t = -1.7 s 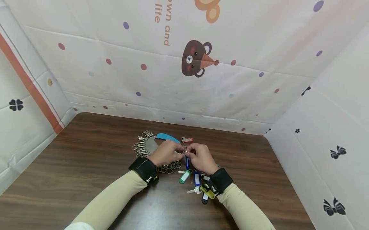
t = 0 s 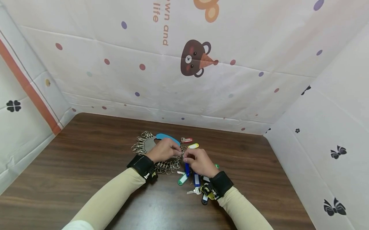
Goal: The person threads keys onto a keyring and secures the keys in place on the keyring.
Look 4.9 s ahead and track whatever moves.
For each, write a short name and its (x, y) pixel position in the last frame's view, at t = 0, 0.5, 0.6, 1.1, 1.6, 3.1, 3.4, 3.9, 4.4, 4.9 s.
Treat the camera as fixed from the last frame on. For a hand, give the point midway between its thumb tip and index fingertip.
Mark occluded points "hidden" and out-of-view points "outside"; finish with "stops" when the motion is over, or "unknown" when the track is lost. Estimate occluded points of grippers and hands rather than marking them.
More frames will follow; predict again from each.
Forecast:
key with green tag: (217, 166) (217, 166) (217, 166) (208, 168) (199, 171) (186, 166) (186, 166) (184, 164) stops
left hand: (182, 156) (177, 149) (176, 153) (179, 166) (179, 164) (181, 158) stops
right hand: (184, 162) (199, 147) (199, 149) (201, 169) (201, 159) (188, 159) (185, 157) stops

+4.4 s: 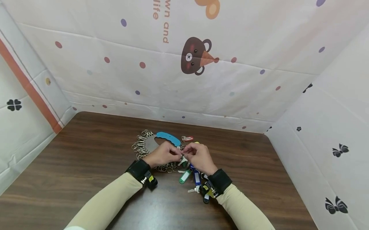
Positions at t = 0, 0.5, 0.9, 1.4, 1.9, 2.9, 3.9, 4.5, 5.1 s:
key with green tag: (184, 163) (185, 163) (183, 164) (185, 163) (187, 164) (185, 164) (186, 166) (189, 166) (194, 158)
right hand: (184, 155) (184, 156) (183, 158) (185, 158) (185, 157) (185, 156) (186, 157) (185, 160) (197, 162)

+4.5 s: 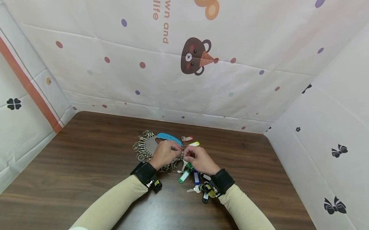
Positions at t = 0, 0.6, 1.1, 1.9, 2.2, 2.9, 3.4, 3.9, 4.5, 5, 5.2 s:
key with green tag: (189, 166) (194, 157) (198, 150) (198, 150) (198, 150) hidden hidden hidden hidden hidden hidden
key with blue tag: (196, 178) (196, 178) (196, 179) (187, 169) (187, 167) (188, 167) (186, 167) stops
left hand: (182, 154) (179, 164) (175, 171) (180, 161) stops
right hand: (184, 160) (196, 162) (197, 172) (181, 163) (182, 162) stops

